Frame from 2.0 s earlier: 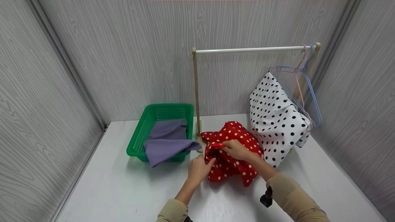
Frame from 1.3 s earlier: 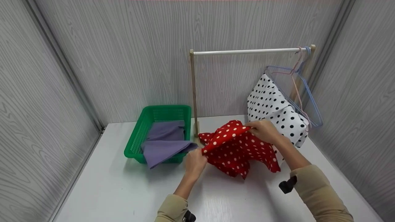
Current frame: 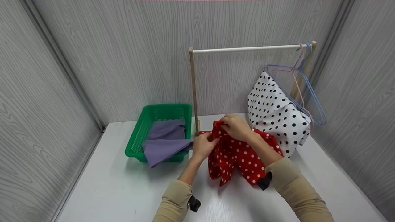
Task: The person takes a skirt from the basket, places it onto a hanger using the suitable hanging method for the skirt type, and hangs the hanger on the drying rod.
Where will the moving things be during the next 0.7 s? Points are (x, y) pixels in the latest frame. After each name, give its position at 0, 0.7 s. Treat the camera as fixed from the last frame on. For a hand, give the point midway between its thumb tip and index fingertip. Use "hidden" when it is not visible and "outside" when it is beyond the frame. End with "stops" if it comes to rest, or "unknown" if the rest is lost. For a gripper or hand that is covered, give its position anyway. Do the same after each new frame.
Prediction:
red polka-dot skirt: (239, 154) (252, 153)
left hand: (214, 134) (215, 153)
right hand: (218, 121) (242, 104)

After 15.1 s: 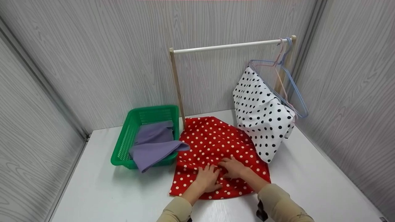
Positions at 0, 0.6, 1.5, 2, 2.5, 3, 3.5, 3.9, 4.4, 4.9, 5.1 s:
blue wire hanger: (288, 78) (288, 78) (288, 78) (289, 78) (288, 77) (288, 76) (286, 76) (288, 74) (290, 70) (295, 75) (298, 80)
right hand: (218, 167) (217, 165) (253, 109) (295, 93) (298, 96) (296, 93) (290, 79) (293, 78) (294, 75) (294, 80) (294, 86)

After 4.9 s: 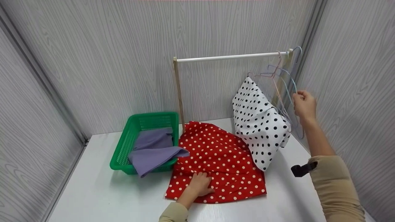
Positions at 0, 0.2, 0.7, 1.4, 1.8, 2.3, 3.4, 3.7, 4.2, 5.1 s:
red polka-dot skirt: (215, 163) (215, 163) (215, 163) (215, 163) (215, 163) (215, 163) (215, 163) (215, 164) (212, 161) (205, 155)
blue wire hanger: (292, 86) (295, 90) (292, 104) (291, 113) (290, 121) (275, 132) (260, 142) (261, 142) stops
left hand: (209, 182) (209, 183) (209, 183) (209, 183) (209, 183) (209, 183) (254, 197) (256, 191) (244, 172) (221, 141)
right hand: (291, 91) (291, 97) (292, 99) (288, 102) (287, 107) (272, 117) (256, 126) (257, 127) (259, 129) (256, 134)

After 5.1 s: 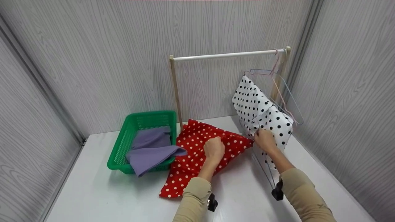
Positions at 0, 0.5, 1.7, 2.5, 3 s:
blue wire hanger: (259, 144) (246, 149) (239, 155) (237, 156) hidden
left hand: (218, 140) (225, 150) (228, 172) (237, 166) unknown
right hand: (254, 132) (244, 134) (237, 135) (233, 136) unknown

